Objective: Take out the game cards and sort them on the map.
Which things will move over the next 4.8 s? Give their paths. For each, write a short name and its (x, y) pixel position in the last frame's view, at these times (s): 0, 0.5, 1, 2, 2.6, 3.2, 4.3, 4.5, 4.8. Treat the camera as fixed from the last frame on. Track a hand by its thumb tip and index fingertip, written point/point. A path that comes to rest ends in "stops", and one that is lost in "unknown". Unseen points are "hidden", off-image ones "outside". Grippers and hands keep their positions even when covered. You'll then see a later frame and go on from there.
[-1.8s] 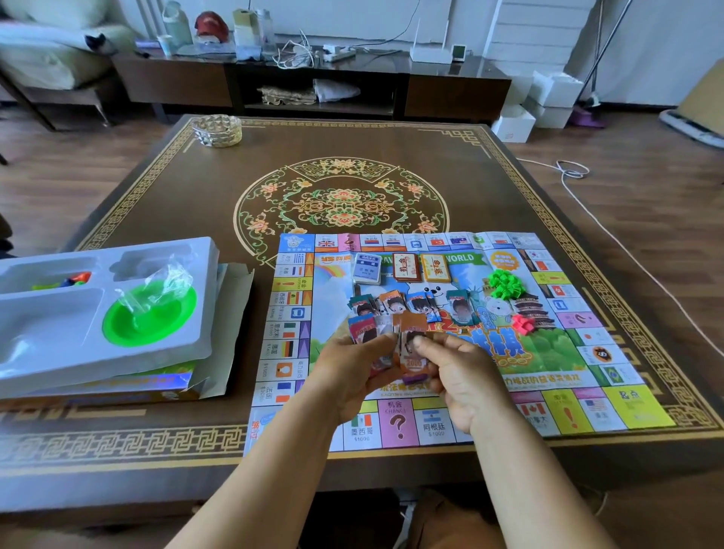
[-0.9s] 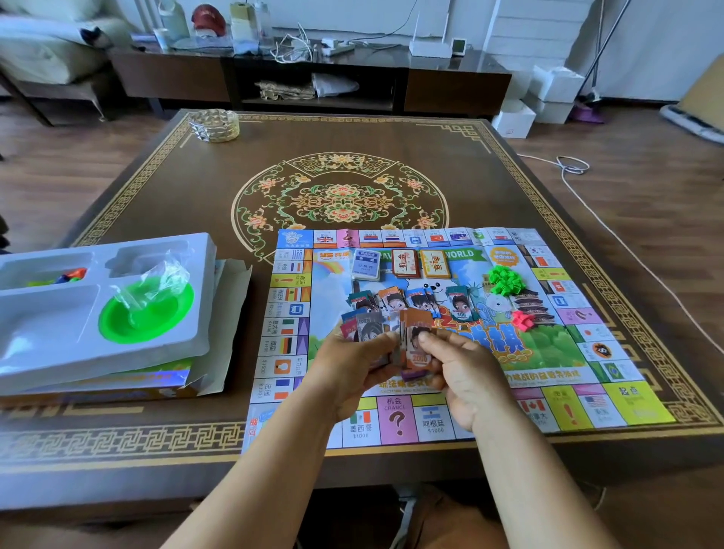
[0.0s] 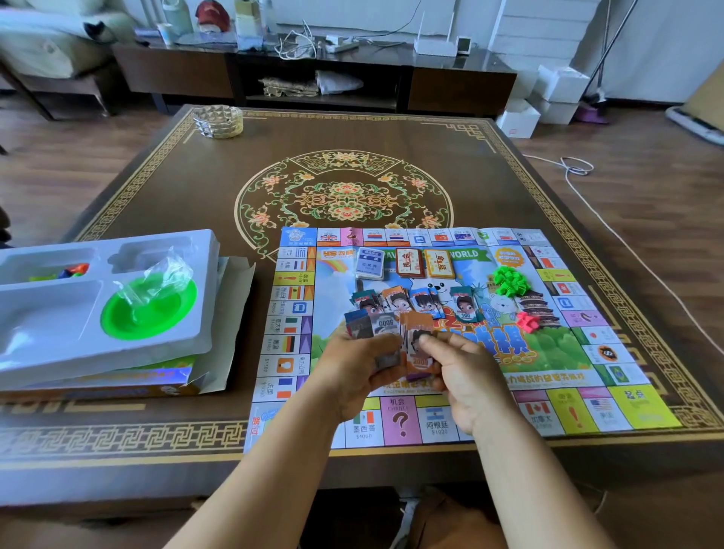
stack of game cards: (373, 333) (369, 331) (371, 333) (370, 327) (367, 327) (367, 330) (365, 323) stops
left hand: (403, 340)/(403, 330) (405, 338)/(394, 330) (401, 337)/(401, 336) (399, 325)/(398, 327) (397, 331)/(399, 331) (400, 328)/(401, 325) (398, 326)/(394, 332) stops
right hand: (416, 336)/(416, 340) (414, 335)/(417, 337) (416, 333)/(417, 336) (411, 332)/(411, 336) (411, 335)/(416, 336) (410, 333)/(406, 339) (410, 327)/(410, 331) (412, 321)/(414, 321) (406, 326)/(408, 327)

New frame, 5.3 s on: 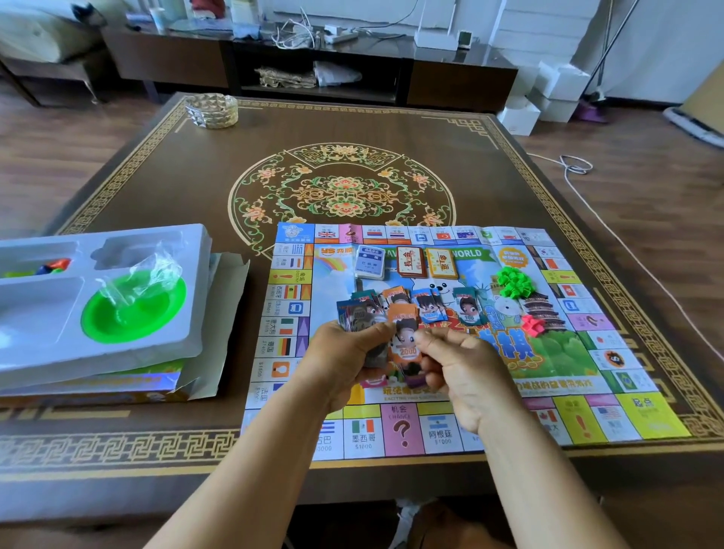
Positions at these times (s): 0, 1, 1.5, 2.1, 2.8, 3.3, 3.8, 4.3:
stack of game cards: (362, 321) (355, 315) (373, 330) (377, 335) (387, 325) (371, 326) (371, 329) (367, 340)
orange character card: (405, 332) (397, 299) stops
purple character card: hidden (381, 323) (408, 343) (425, 338) hidden hidden hidden hidden
pink character card: hidden hidden hidden hidden hidden (394, 336) (412, 342) (406, 352)
left hand: (396, 324)/(393, 332) (382, 318)/(383, 319) (396, 332)/(410, 343) (407, 333)/(418, 339) (380, 299)/(414, 317) (406, 332)/(409, 334) (396, 330)/(403, 331) (390, 346)/(393, 348)
right hand: (411, 336)/(415, 336) (387, 294)/(390, 306) (407, 334)/(416, 334) (429, 327)/(432, 332) (405, 338)/(394, 331) (402, 335)/(400, 335) (414, 337)/(415, 335) (409, 346)/(412, 350)

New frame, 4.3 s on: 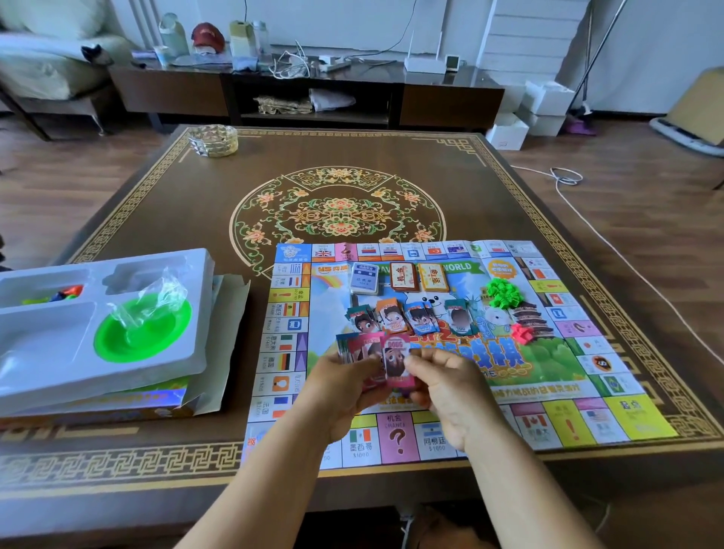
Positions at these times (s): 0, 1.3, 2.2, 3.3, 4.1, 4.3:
stack of game cards: (361, 352) (302, 365) (295, 364) (390, 367) (390, 359) (398, 362)
pink character card: (398, 362) (358, 371) hidden hidden hidden hidden
green character card: hidden hidden hidden (428, 372) (448, 361) (450, 363)
left hand: (383, 357)/(386, 359) (318, 371)/(327, 364) (320, 363)/(317, 364) (413, 368)/(415, 365) (405, 364)/(411, 364) (415, 367)/(417, 367)
right hand: (401, 357)/(403, 360) (371, 364)/(368, 370) (361, 356)/(366, 373) (424, 360)/(433, 363) (452, 350)/(458, 359) (445, 342)/(459, 347)

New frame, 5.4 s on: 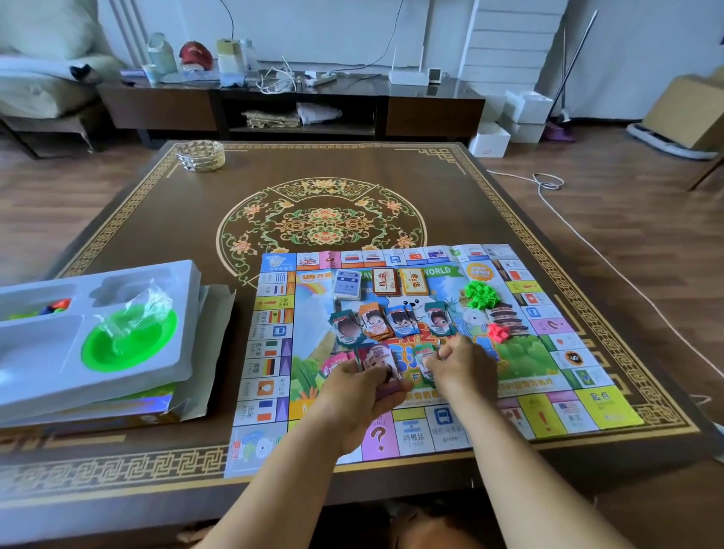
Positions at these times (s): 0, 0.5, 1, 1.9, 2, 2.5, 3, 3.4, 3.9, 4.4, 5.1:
stack of game cards: (378, 362) (370, 365) (309, 357) (318, 359) (305, 359) (296, 367) (314, 365) (309, 366) stops
purple character card: hidden (392, 367) (400, 342) hidden hidden hidden hidden hidden hidden hidden hidden
pink character card: hidden hidden hidden (372, 363) (364, 358) (341, 373) hidden hidden hidden hidden hidden
left hand: (386, 367)/(395, 368) (395, 371)/(397, 373) (327, 369)/(335, 363) (339, 372)/(346, 364) (327, 366)/(333, 364) (317, 368)/(313, 370) (341, 376)/(340, 372) (334, 360)/(335, 366) (334, 363)/(331, 363) (329, 347)/(332, 356) (335, 359)/(331, 361)
right hand: (426, 352)/(439, 357) (395, 367)/(397, 371) (405, 340)/(405, 346) (376, 351)/(373, 361) (370, 346)/(366, 360) (357, 352)/(361, 374) (330, 355)/(331, 368) (345, 360)/(347, 369) (345, 355)/(349, 360) (337, 351)/(341, 360) (342, 359)/(346, 357)

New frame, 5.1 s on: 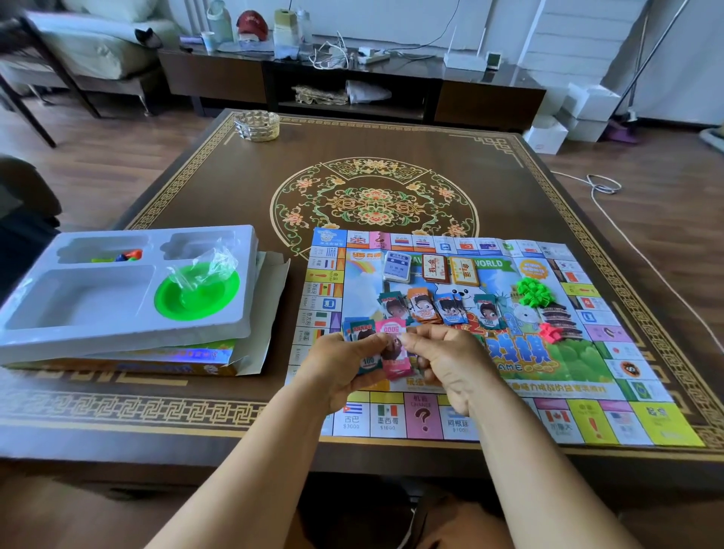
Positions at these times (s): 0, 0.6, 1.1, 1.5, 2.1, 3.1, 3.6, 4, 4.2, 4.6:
stack of game cards: (361, 336) (351, 335) (388, 344) (418, 336) (443, 304) (420, 327) (408, 324) (412, 319) (413, 311) (411, 305)
teal character card: hidden hidden (402, 343) (445, 344) (486, 308) stops
blue character card: hidden hidden hidden hidden hidden (456, 336) (446, 333) (451, 327) (458, 312) (450, 304)
left hand: (390, 336)/(385, 338) (366, 338)/(363, 334) (407, 354)/(404, 354) (433, 346)/(444, 344) (469, 306)/(459, 310) (443, 337)/(438, 339) (437, 329)/(428, 329) (439, 318)/(439, 321) (428, 307)/(430, 313) (423, 298)/(424, 307)
right hand: (397, 337)/(401, 336) (396, 338)/(405, 336) (404, 347)/(400, 355) (442, 337)/(446, 345) (499, 301)/(497, 313) (453, 330)/(458, 333) (444, 325)/(447, 330) (445, 323)/(449, 325) (456, 310)/(461, 311) (451, 296)/(457, 305)

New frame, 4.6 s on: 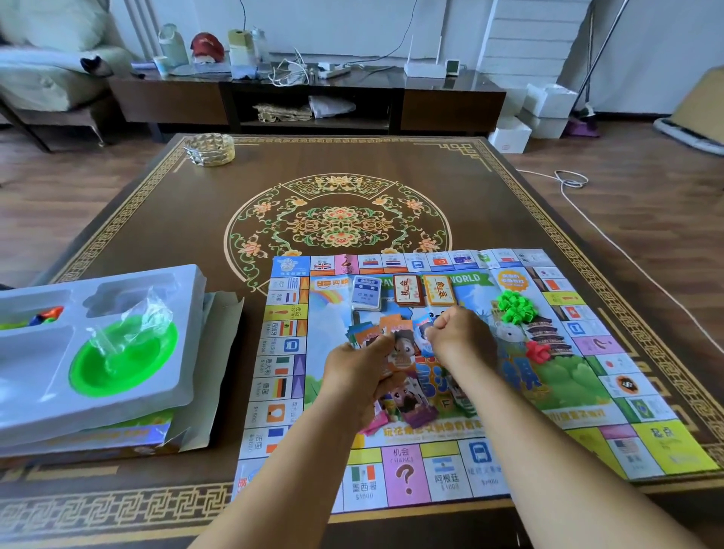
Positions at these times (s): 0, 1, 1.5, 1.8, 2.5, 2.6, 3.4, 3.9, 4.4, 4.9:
stack of game cards: (382, 341) (356, 343) (366, 343) (361, 341) (376, 352) (378, 362) (403, 363) (400, 364) (395, 383) (398, 386)
blue character card: hidden hidden hidden hidden hidden (404, 379) (436, 336) (429, 339) (434, 342) (434, 342)
left hand: (394, 332)/(397, 341) (367, 358)/(372, 353) (399, 357)/(394, 358) (376, 348)/(379, 351) (403, 360)/(395, 362) (406, 370)/(407, 371) (415, 378)/(424, 372) (419, 366)/(418, 370) (412, 385)/(417, 390) (423, 383)/(422, 388)
right hand: (428, 322)/(435, 331) (399, 319)/(403, 325) (386, 339)/(390, 347) (401, 316)/(405, 326) (393, 346)/(397, 351) (403, 357)/(407, 361) (444, 315)/(445, 327) (428, 314)/(430, 334) (428, 374)/(436, 379) (436, 372)/(444, 379)

